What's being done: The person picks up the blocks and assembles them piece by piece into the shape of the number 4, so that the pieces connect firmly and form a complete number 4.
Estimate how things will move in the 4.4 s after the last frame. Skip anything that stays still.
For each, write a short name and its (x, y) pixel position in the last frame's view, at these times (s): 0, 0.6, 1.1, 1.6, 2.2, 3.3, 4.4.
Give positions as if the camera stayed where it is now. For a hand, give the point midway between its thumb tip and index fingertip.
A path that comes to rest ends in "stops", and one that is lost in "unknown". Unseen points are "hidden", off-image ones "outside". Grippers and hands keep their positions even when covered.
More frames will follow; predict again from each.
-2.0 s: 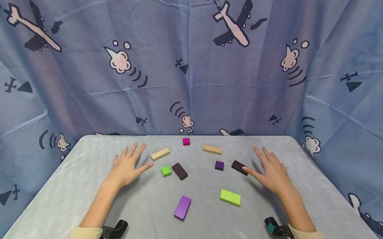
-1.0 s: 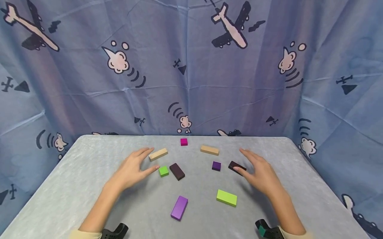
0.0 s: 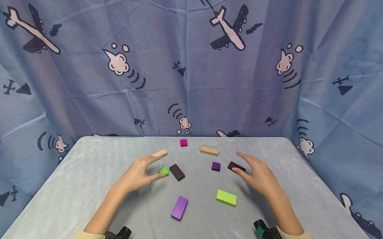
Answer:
left hand: (170, 165) (175, 171) (181, 179) (183, 188) (185, 201) (184, 206) (188, 202)
right hand: (241, 160) (239, 163) (235, 171) (233, 180) (231, 190) (233, 196) (230, 192)

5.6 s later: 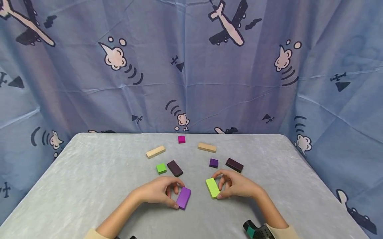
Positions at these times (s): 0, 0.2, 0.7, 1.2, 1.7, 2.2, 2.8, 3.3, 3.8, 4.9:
long purple block: (183, 198) (185, 197) (192, 195) (195, 194) stops
long lime green block: (213, 188) (211, 187) (209, 184) (206, 180) (205, 177) (204, 176) stops
left hand: (187, 197) (188, 196) (195, 194) (199, 194) stops
right hand: (221, 187) (220, 186) (217, 183) (215, 179) (212, 176) (212, 175) stops

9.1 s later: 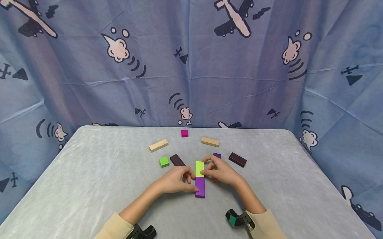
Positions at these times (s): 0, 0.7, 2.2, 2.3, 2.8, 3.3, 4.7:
left hand: (202, 185) (202, 182) (206, 176) stops
right hand: (208, 167) (208, 167) (209, 167) (209, 167) (210, 165) (216, 161) (222, 150)

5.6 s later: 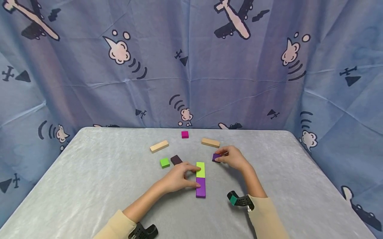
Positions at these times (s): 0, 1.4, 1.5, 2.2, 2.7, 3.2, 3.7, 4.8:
small dark purple square block: (216, 157) (207, 158) (207, 158) (202, 157) stops
right hand: (222, 157) (214, 155) (213, 155) (210, 156) stops

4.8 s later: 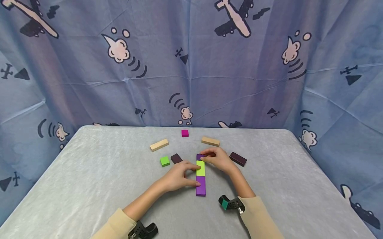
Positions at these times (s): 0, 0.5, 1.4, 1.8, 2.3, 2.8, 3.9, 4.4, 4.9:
right hand: (208, 156) (208, 156) (209, 154) (212, 152) (220, 149) (228, 146) (236, 147) (239, 152) (242, 157)

